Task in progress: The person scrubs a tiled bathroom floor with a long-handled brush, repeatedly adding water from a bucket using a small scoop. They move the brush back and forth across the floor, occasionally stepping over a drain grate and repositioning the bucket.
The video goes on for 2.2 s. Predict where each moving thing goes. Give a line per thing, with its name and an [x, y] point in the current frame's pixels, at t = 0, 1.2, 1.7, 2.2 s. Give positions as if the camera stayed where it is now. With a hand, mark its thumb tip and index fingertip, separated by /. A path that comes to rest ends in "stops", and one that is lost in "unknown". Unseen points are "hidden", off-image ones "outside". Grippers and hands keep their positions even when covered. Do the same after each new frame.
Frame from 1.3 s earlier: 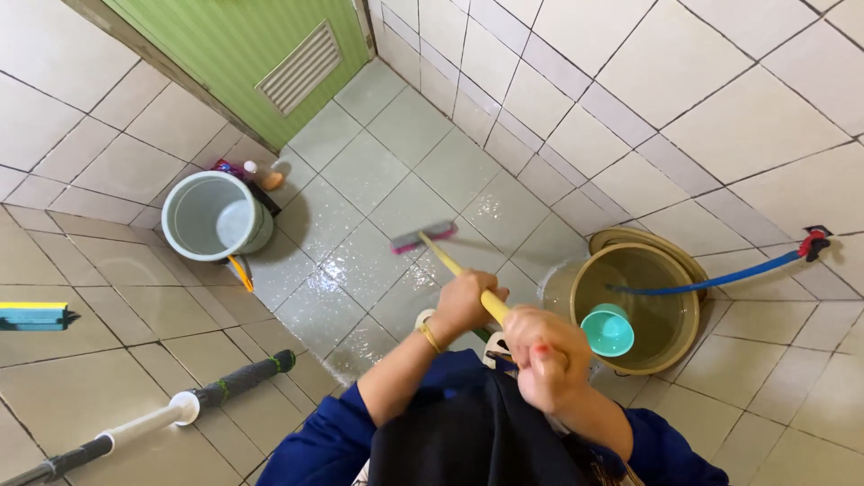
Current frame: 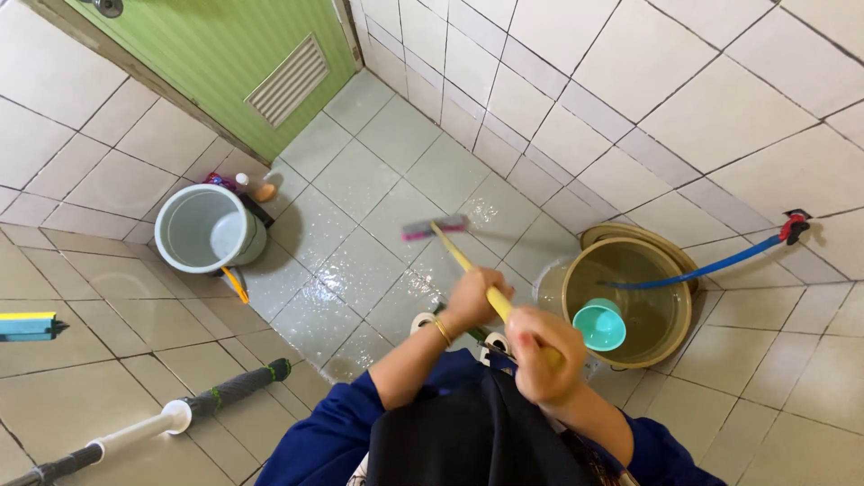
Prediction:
long yellow-handled scrub brush: [460, 257] [450, 224] [404, 206] [375, 228]
left hand: [508, 292]/[494, 296] [495, 260]/[484, 263] [458, 244]/[449, 247] [439, 242]/[436, 250]
right hand: [518, 332]/[519, 353] [515, 298]/[516, 325] [464, 285]/[469, 304] [433, 259]/[443, 287]

